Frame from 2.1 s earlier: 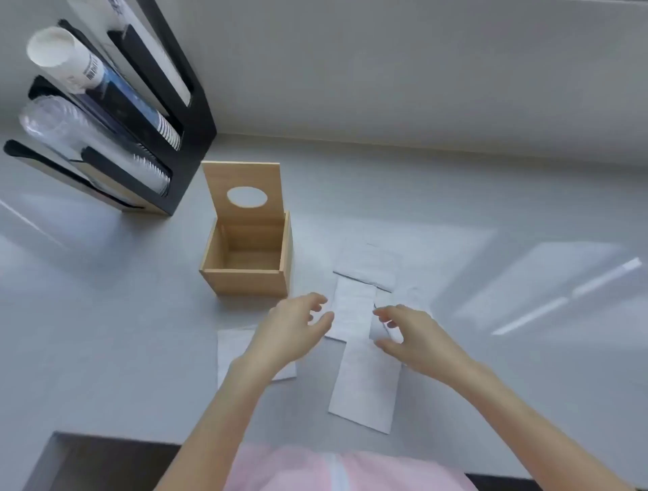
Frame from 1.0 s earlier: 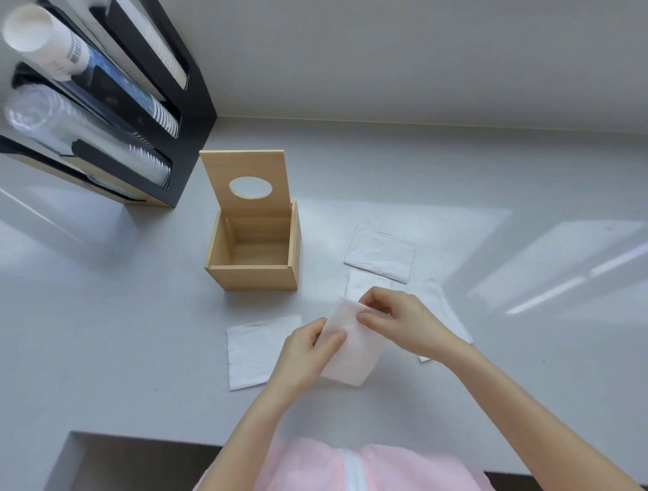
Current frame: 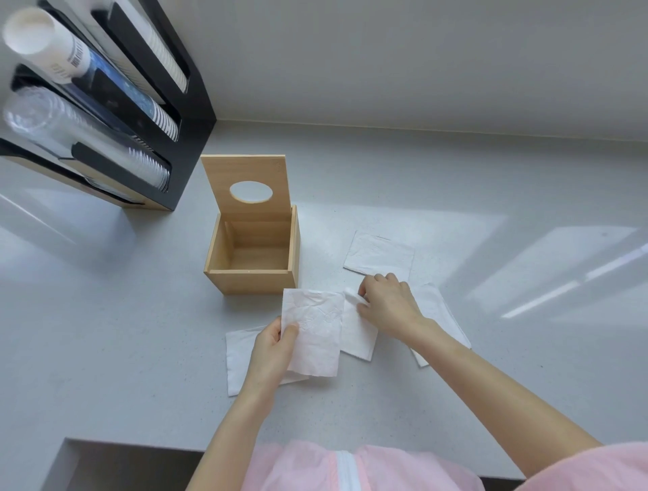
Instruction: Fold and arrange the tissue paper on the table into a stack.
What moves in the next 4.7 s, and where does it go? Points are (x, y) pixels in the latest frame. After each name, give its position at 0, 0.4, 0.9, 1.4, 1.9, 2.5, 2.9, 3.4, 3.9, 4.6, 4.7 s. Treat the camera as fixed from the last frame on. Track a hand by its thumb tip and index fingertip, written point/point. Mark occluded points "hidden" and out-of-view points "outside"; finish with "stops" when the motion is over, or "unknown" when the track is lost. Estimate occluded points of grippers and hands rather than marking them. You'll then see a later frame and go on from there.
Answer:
white folded tissue: (312, 332) (307, 329) (312, 337) (340, 333) (333, 334) (328, 336) (326, 337) (288, 355) (247, 359) (201, 345) (201, 346)
white folded tissue: (357, 326) (372, 318) (353, 368) (368, 354) hidden hidden hidden hidden hidden hidden hidden
white folded tissue: (435, 319) (435, 319) (435, 319) (435, 319) (430, 328) (413, 332) (380, 327) (265, 371) (182, 379) hidden hidden
left hand: (294, 321)/(312, 321) (293, 319)/(311, 321) (317, 319)/(346, 321) (332, 326)/(348, 327) (321, 326)/(338, 326) (316, 329)/(331, 319) (318, 331)/(336, 322) (269, 330)/(302, 327) (237, 347)/(259, 343) (192, 339)/(205, 331) (191, 340)/(205, 331)
right hand: (364, 295)/(362, 284) (373, 291)/(371, 290) (336, 311)/(331, 303) (348, 300)/(342, 294) (435, 310)/(451, 301) (422, 308)/(416, 304) (369, 300)/(357, 287) (306, 334)/(306, 321) (261, 341)/(263, 324) (271, 341)/(274, 307) (272, 340)/(274, 308)

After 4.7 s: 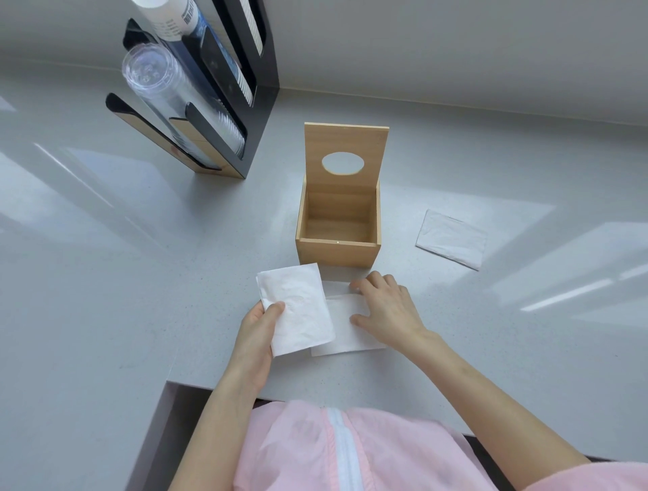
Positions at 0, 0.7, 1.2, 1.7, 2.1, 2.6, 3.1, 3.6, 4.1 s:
white folded tissue: (296, 309) (304, 312) (320, 329) (317, 311) (339, 311) (390, 314) (411, 312) (410, 301) (412, 302)
white folded tissue: (346, 320) (361, 299) (319, 288) (322, 308) (344, 310) hidden hidden hidden hidden
left hand: (283, 303)/(298, 295) (292, 306)/(305, 301) (307, 300)/(321, 293) (298, 294)/(324, 292) (322, 297)/(341, 292) (384, 308)/(391, 300) (402, 303)/(413, 295) (401, 294)/(410, 284) (403, 295)/(412, 285)
right hand: (352, 309)/(351, 280) (369, 290)/(363, 289) (332, 290)/(329, 282) (341, 311)/(347, 323) (361, 314)/(371, 327) (410, 321)/(427, 336) (449, 285)/(446, 293) (458, 241)/(468, 219) (465, 251)/(467, 246)

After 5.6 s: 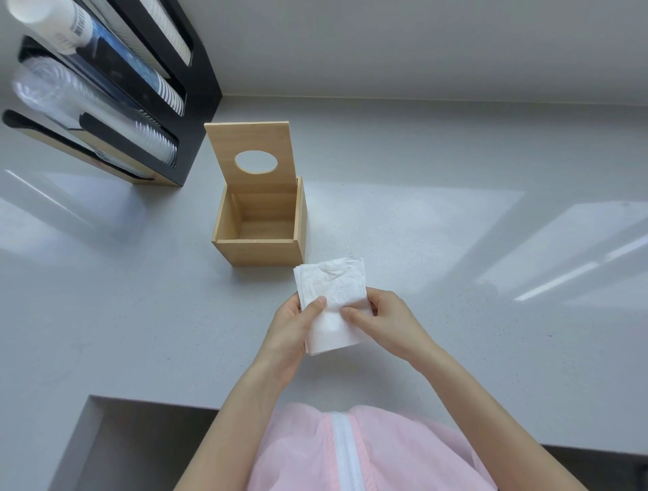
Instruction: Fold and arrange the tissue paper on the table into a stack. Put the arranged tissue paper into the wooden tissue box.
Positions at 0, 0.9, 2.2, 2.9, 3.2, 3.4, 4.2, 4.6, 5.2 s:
white folded tissue: (333, 305) (269, 282) (265, 215) (268, 227) (269, 227) (270, 228) (269, 226) (260, 227) (260, 227)
left hand: (326, 296)/(338, 287) (241, 274)/(250, 263) (227, 199)/(223, 195) (235, 220)/(241, 208) (236, 215)/(241, 208) (253, 206)/(263, 206) (247, 224)/(252, 229) (211, 261)/(218, 237) (177, 323)/(188, 269)
right hand: (344, 308)/(332, 303) (287, 302)/(284, 296) (293, 197)/(290, 194) (295, 211)/(284, 220) (285, 210)/(284, 207) (276, 202)/(274, 202) (276, 225)/(273, 202) (251, 269)/(269, 215) (244, 336)/(269, 280)

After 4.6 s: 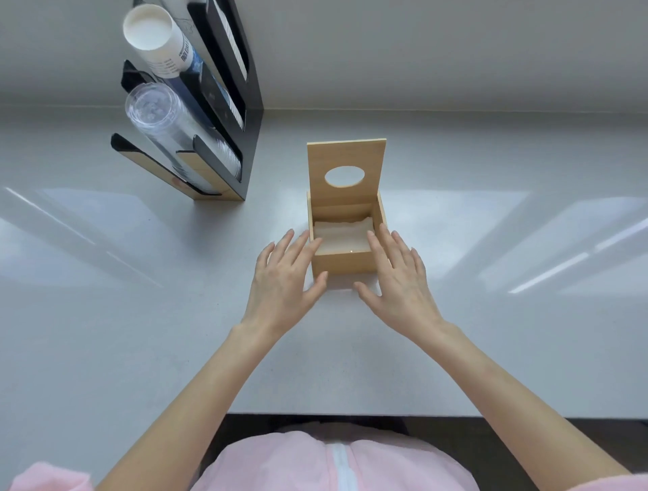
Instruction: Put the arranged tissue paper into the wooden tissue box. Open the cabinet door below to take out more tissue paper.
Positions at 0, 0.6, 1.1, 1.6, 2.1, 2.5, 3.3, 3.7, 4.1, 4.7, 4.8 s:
white cabinet door: hidden hidden (339, 400) (339, 400) (339, 400) (339, 400) (345, 413) (345, 437) (305, 474) outside outside
left hand: (323, 273)/(314, 249) (313, 333)/(298, 281) (338, 472)/(298, 393) outside/(304, 464) outside/(296, 458) (334, 489)/(313, 435) (357, 448)/(343, 406) (352, 476)/(347, 439) outside outside outside
right hand: (357, 278)/(370, 226) (359, 342)/(378, 288) (389, 444)/(393, 376) outside/(394, 450) outside/(354, 451) (370, 486)/(366, 433) (405, 440)/(395, 396) (405, 488)/(388, 451) outside outside outside

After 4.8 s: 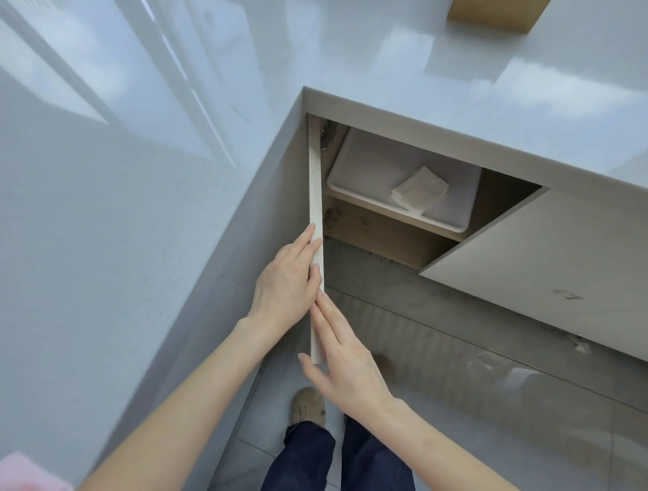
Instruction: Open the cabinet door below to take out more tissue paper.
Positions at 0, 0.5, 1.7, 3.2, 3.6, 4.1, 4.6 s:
white cabinet door: (315, 243) (305, 238) (271, 232) stops
stack of white tissues: (420, 190) (420, 190) (420, 190) (421, 190) (417, 202) (407, 230) (418, 202)
left hand: (315, 258)/(320, 229) (305, 255)/(305, 224) (404, 216)/(390, 185) (415, 193)/(400, 190) (413, 203)/(403, 200) (406, 212)/(400, 221) (429, 187)/(417, 190)
right hand: (302, 349)/(313, 294) (292, 349)/(302, 299) (421, 237)/(430, 206) (417, 193)/(419, 196) (421, 204)/(420, 204) (415, 224)/(416, 218) (418, 190)/(429, 183)

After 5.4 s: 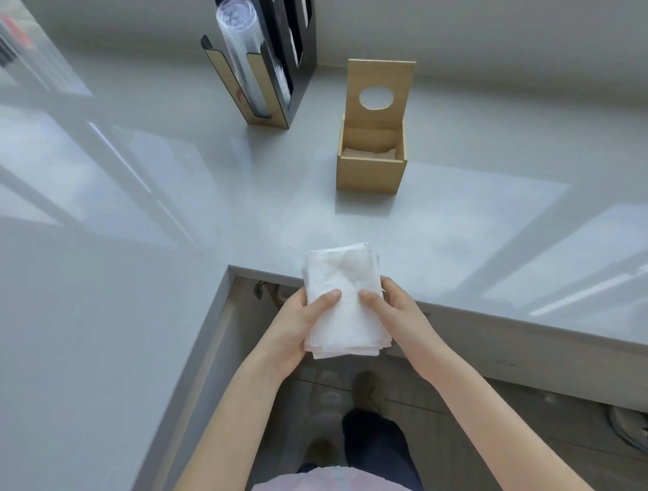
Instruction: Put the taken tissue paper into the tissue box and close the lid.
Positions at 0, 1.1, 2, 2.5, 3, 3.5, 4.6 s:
stack of white tissues: (345, 301) (370, 154) (374, 135) (372, 145) (376, 146) (372, 151) (371, 145)
left hand: (344, 290)/(345, 283) (343, 140)/(348, 147) (348, 125)/(339, 127) (347, 135)/(347, 135) (353, 148)/(351, 133) (358, 151)/(346, 162) (361, 69)/(363, 55)
right hand: (360, 286)/(354, 278) (398, 156)/(386, 157) (400, 124)/(403, 135) (391, 140)/(394, 148) (400, 126)/(399, 128) (379, 150)/(386, 169) (399, 77)/(399, 54)

